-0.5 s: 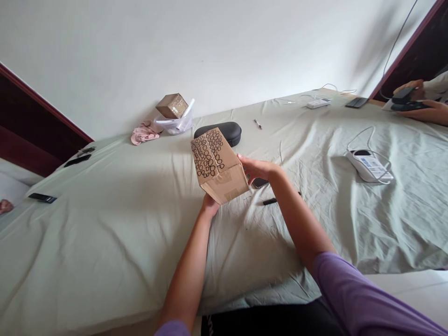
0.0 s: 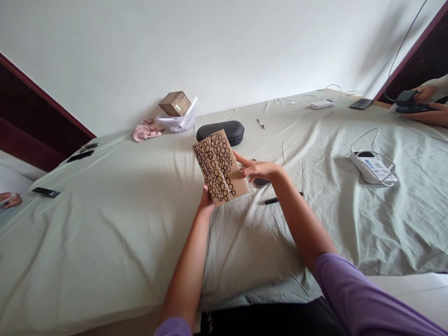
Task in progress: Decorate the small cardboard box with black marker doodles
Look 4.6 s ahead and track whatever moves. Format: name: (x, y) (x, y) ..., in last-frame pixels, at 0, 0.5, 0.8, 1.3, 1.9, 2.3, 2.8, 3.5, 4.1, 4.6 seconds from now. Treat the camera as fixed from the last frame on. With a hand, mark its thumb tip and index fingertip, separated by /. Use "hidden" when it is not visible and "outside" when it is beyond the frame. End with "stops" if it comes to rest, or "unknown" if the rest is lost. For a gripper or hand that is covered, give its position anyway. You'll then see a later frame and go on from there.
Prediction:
small cardboard box with black doodles: (220, 167) (228, 169) (230, 169) (230, 170) (231, 169) (232, 167) stops
black marker: (277, 199) (277, 199) (280, 201) (286, 203) (297, 206) (276, 170) (269, 184) (292, 194) (302, 210) (292, 203)
black marker cap: (270, 201) (270, 201) (270, 202) (266, 195) (272, 195) (276, 194) (281, 194) stops
left hand: (208, 180)/(219, 170) (219, 187)/(215, 166) (218, 186)/(219, 168) (218, 186)/(220, 168) (219, 185)/(220, 168) (220, 183)/(219, 169) (219, 183)/(220, 168) (218, 185)/(219, 167) stops
right hand: (240, 175)/(231, 152) (244, 174)/(238, 152) (274, 201)/(267, 193) (268, 200)/(266, 190) (284, 188)/(278, 184) (262, 151)/(256, 156) (252, 173)/(252, 176) (270, 177)/(275, 183) (302, 215)/(295, 199) (291, 208)/(290, 194)

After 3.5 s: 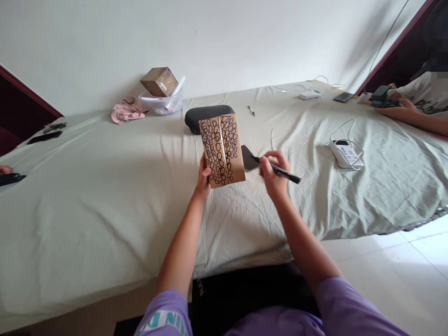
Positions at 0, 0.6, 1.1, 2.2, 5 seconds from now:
black smartphone: (249, 158) (249, 158) (249, 158) (259, 163) (257, 148)
black marker: (279, 171) (286, 191) (277, 185) hidden (280, 189)
left hand: (208, 167)/(210, 150) (207, 168)/(210, 150) (207, 168)/(210, 150) (207, 168)/(215, 154) (199, 161)/(216, 157)
right hand: (260, 158)/(263, 164) (285, 195)/(280, 182) (276, 190)/(276, 178) (273, 159)/(246, 159) (236, 196)/(252, 158)

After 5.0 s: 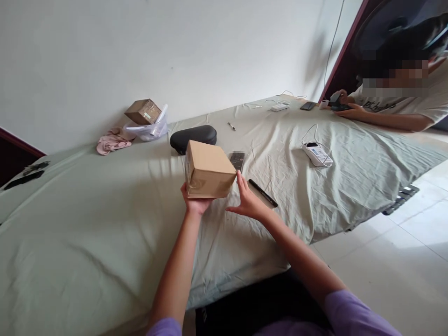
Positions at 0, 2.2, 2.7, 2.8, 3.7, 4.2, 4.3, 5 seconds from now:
small cardboard box with black doodles: (209, 170) (217, 172) (212, 188) (214, 184) (215, 173) (207, 169) (204, 169) (210, 166)
right hand: (226, 208)/(234, 169) (229, 186)/(241, 164) (231, 204)/(223, 166) (230, 203)/(222, 160) (227, 200)/(223, 158) (223, 201)/(225, 156) (221, 203)/(224, 158) (239, 174)/(243, 177)

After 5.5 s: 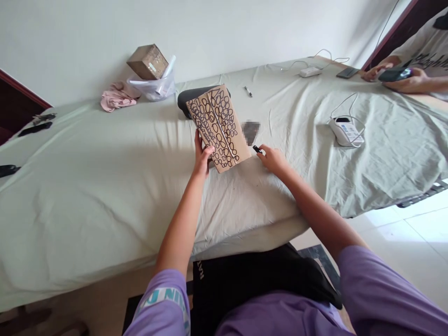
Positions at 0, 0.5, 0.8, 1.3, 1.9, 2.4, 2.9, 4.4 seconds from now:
small cardboard box with black doodles: (218, 129) (219, 128) (220, 129) (214, 126) (198, 123) stops
black marker: (265, 156) (281, 156) (271, 159) (265, 128) (244, 117) (249, 120) (249, 120) (264, 152)
black marker cap: (256, 149) (251, 157) stops
left hand: (213, 147)/(201, 126) (213, 146)/(201, 125) (214, 146)/(200, 124) (208, 143)/(198, 126) (192, 141)/(188, 127) unknown
right hand: (258, 153)/(257, 151) (271, 161)/(301, 127) (262, 158)/(264, 140) (265, 114)/(251, 112) (225, 110)/(230, 121) (228, 116)/(230, 128) (228, 117)/(230, 126) (263, 159)/(262, 150)

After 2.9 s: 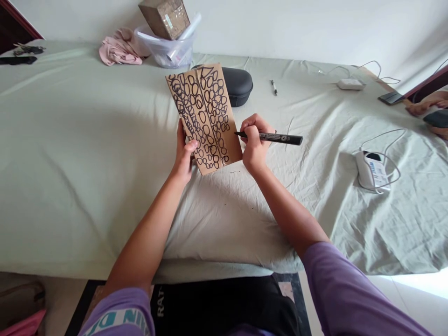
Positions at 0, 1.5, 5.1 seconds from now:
black marker: (271, 137) (274, 173) (268, 180)
right hand: (243, 120)/(241, 132) (269, 179)/(271, 167) (278, 116)/(282, 112)

